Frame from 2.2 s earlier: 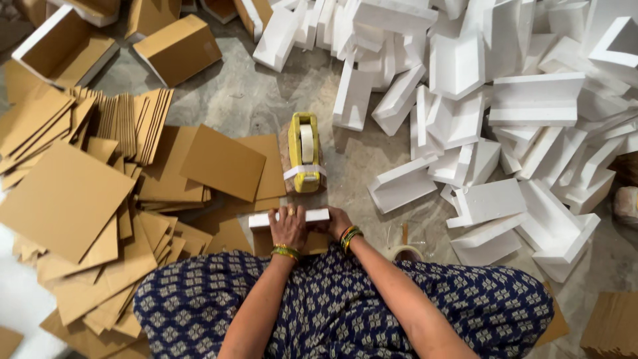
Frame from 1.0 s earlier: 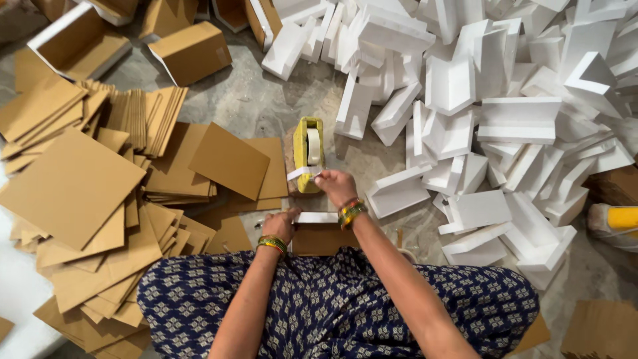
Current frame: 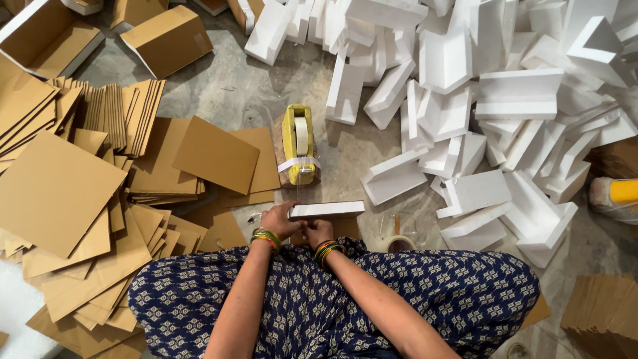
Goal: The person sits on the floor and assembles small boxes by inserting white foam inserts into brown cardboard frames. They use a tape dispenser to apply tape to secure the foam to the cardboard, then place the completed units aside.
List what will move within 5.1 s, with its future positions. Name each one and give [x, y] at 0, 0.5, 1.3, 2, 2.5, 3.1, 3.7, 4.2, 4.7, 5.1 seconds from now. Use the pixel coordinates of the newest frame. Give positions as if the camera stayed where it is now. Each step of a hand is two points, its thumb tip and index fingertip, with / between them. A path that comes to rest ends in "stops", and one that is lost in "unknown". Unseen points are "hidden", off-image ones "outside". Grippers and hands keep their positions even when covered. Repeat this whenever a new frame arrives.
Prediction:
cardboard-covered foam corner piece: [329, 219] [325, 219] [319, 223] [317, 189] [280, 224] [283, 223] [279, 222] [281, 228] [283, 225] [285, 220]
left hand: [300, 222]/[297, 202] [293, 221]/[294, 203] [300, 224]/[294, 207] [298, 203]/[284, 175] [299, 209]/[303, 196] [302, 213]/[308, 200] [307, 218]/[296, 204] [314, 218]/[301, 206] [313, 223]/[305, 208] [315, 218]/[308, 205]
right hand: [301, 225]/[301, 225] [301, 187]/[305, 185] [296, 196]/[308, 199] [329, 186]/[334, 181] [322, 166]/[321, 165] [316, 228]/[315, 222] [317, 223]/[328, 212] [312, 181]/[312, 186] [304, 202]/[306, 202] [315, 196]/[314, 192]

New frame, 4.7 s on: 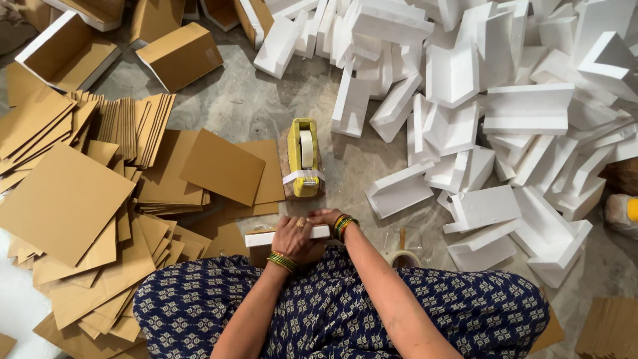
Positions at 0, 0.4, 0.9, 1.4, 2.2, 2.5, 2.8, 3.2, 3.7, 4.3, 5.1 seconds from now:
cardboard-covered foam corner piece: [287, 242] [289, 238] [313, 233] [320, 238] [332, 236] [332, 237] [329, 236] [328, 232] [335, 243] [337, 251] [245, 21]
left hand: [316, 241]/[308, 225] [318, 236]/[311, 223] [287, 232]/[289, 211] [297, 234]/[298, 215] [302, 239]/[302, 221] [305, 238]/[303, 221] [305, 238]/[302, 222] [306, 232]/[299, 216] [312, 247]/[315, 240] [312, 240]/[327, 231] [228, 189]/[201, 187]
right hand: [308, 219]/[310, 218] [319, 213]/[318, 209] [339, 226]/[333, 213] [312, 177]/[313, 176] [307, 244]/[308, 243] [317, 239]/[320, 235] [302, 202]/[307, 205] [305, 211]/[310, 209] [319, 229]/[320, 225] [328, 209]/[324, 208] [321, 46]/[324, 60]

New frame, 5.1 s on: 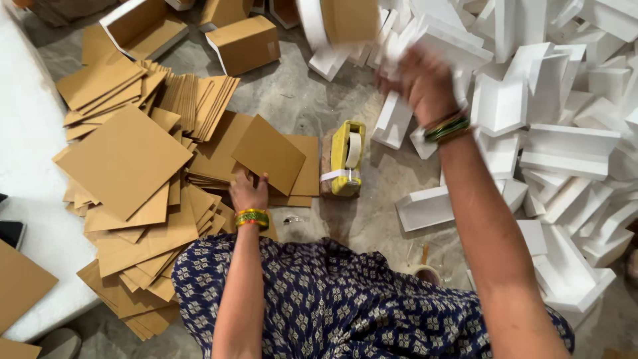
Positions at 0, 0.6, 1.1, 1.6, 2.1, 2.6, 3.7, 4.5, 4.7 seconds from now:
white L-shaped foam insert: [426, 209] [407, 212] [373, 223] [367, 236] [341, 212] [346, 208] [326, 215] [337, 235] [341, 239]
small brown cardboard sheet: [269, 155] [265, 157] [297, 184] [260, 214] [323, 238] [346, 226] [331, 233] [330, 255] [332, 258]
large brown cardboard sheet: [124, 161] [124, 161] [124, 161] [124, 161] [124, 161] [124, 161] [124, 161] [104, 187] [119, 153]
left hand: [267, 175]/[241, 169] [243, 165]/[231, 164] [256, 201]/[256, 192] [282, 200]/[294, 200] [326, 225]/[336, 237] [312, 232]/[309, 221] [303, 223]/[307, 208] [163, 195]/[142, 179] [120, 153]/[120, 157]
right hand: [405, 53]/[401, 67] [411, 205]/[404, 191] [358, 227]/[380, 190] [382, 226]/[375, 210] [350, 229]/[353, 197] [362, 225]/[380, 200] [354, 216]/[348, 210] [347, 238]/[340, 228] [348, 243]/[345, 231]

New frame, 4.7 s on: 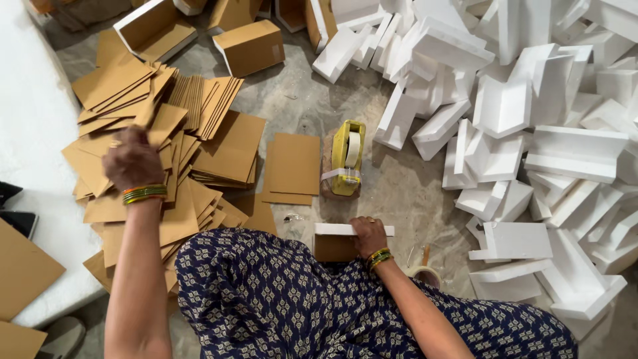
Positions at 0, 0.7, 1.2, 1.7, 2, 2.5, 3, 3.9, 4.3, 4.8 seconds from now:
white L-shaped foam insert: [347, 230] [331, 227] [332, 220] [335, 208] [330, 204] [319, 208] [323, 206] [318, 209] [320, 208] [316, 213]
small brown cardboard sheet: [336, 247] [325, 253] [329, 247] [333, 230] [327, 224] [327, 229] [334, 225] [324, 233] stops
large brown cardboard sheet: [140, 130] [324, 193] [336, 202] [337, 196] hidden hidden hidden hidden hidden hidden
left hand: [140, 132]/[140, 136] [287, 190]/[304, 193] [311, 233]/[320, 205] [315, 217]/[311, 201] [312, 212]/[314, 193] [330, 212]/[332, 193] [328, 209]/[333, 198] [341, 221]/[330, 201] stops
right hand: [354, 235]/[352, 223] [347, 233]/[341, 215] [349, 224]/[351, 198] [366, 219]/[360, 200] [356, 216]/[353, 197] [342, 217]/[350, 196] [359, 210]/[357, 191] [341, 230]/[345, 225] [348, 230]/[356, 223] [343, 205]/[344, 206]

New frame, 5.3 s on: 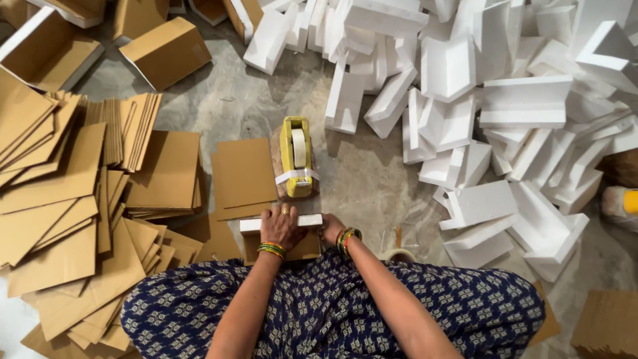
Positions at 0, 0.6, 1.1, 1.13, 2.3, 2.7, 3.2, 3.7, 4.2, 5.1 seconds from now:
white L-shaped foam insert: [281, 223] [314, 214] [319, 220] [318, 219] [327, 220] [328, 221] [324, 225] [323, 228] [321, 225] [309, 199]
small brown cardboard sheet: [294, 244] [312, 235] [318, 240] [318, 240] [336, 239] [317, 245] [319, 246] [316, 247] [312, 244] [311, 225]
left hand: [307, 231]/[291, 213] [276, 223]/[274, 209] [280, 225]/[284, 212] [280, 225]/[284, 212] [296, 233]/[288, 217] [297, 236]/[292, 218] [299, 232]/[289, 213] [301, 239]/[296, 220] [299, 234]/[296, 216] [294, 235]/[285, 205]
right hand: [313, 228]/[307, 226] [341, 218]/[341, 211] [317, 174]/[317, 170] [311, 173]/[312, 170] [303, 247]/[313, 239] [298, 207]/[302, 206] [302, 217]/[310, 213] [302, 216]/[305, 216] [297, 211]/[301, 214] [319, 210]/[321, 189]

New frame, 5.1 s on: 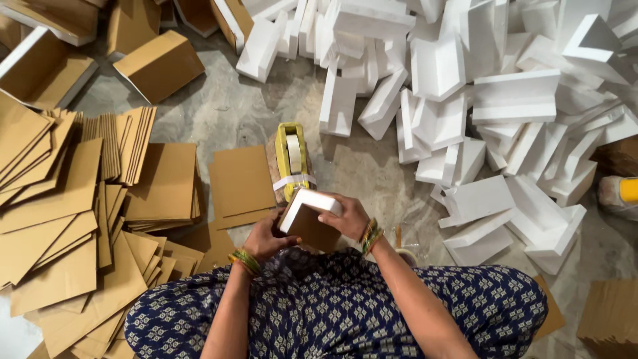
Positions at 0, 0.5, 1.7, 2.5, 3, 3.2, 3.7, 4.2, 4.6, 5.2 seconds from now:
white L-shaped foam insert: [311, 204] [275, 234] [277, 226] [279, 230] [291, 226] [306, 213] [316, 220] [315, 220] [317, 222] [327, 225]
small brown cardboard sheet: [314, 230] [296, 248] [290, 248] [292, 249] [302, 249] [303, 236] [314, 242] [318, 241] [316, 243] [334, 244]
left hand: [297, 242]/[287, 211] [292, 230]/[298, 218] [300, 231]/[292, 218] [295, 230]/[294, 223] [304, 227]/[281, 200] [231, 205]/[226, 195] [294, 222]/[293, 207] [294, 229]/[293, 213] [298, 230]/[297, 213] [299, 232]/[297, 215]
right hand: [321, 216]/[323, 195] [337, 189]/[330, 184] [312, 240]/[318, 231] [309, 215]/[307, 215] [321, 231]/[318, 216] [329, 224]/[326, 211] [344, 223]/[337, 211] [335, 203]/[331, 188] [300, 175]/[304, 173] [305, 255]/[308, 246]

